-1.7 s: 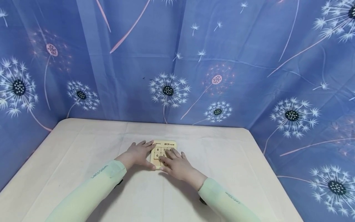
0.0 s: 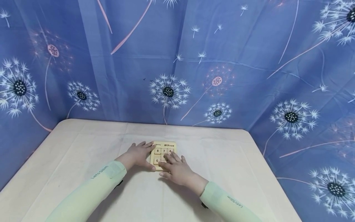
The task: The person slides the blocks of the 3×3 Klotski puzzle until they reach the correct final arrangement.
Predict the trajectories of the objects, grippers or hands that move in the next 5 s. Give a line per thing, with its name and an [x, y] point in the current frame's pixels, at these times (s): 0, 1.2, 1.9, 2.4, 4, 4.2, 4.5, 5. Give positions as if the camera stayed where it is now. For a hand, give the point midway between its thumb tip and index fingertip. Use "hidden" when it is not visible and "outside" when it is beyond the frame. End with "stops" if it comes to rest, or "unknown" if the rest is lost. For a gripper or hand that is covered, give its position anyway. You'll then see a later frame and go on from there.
right hand: [161, 168] [161, 170] [162, 159] [162, 158] unknown

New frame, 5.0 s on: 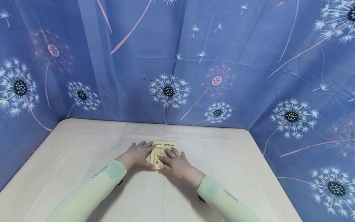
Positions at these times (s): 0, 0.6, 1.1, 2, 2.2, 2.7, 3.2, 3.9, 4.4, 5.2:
right hand: [161, 162] [161, 163] [169, 154] [168, 154] stops

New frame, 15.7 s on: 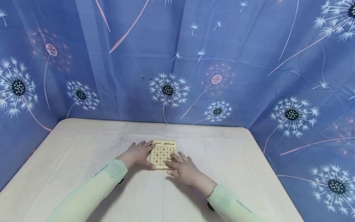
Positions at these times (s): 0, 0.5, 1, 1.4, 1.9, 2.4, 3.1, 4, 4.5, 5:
number 3 tile: [164, 162] [164, 161] [166, 162] [167, 162] [169, 162] [171, 162] [171, 162] hidden hidden hidden

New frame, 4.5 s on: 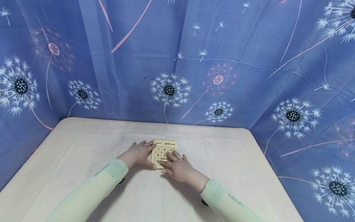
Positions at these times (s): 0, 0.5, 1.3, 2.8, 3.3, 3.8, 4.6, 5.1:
right hand: [162, 167] [163, 166] [166, 166] [170, 166] [170, 166] [168, 165] [162, 159] unknown

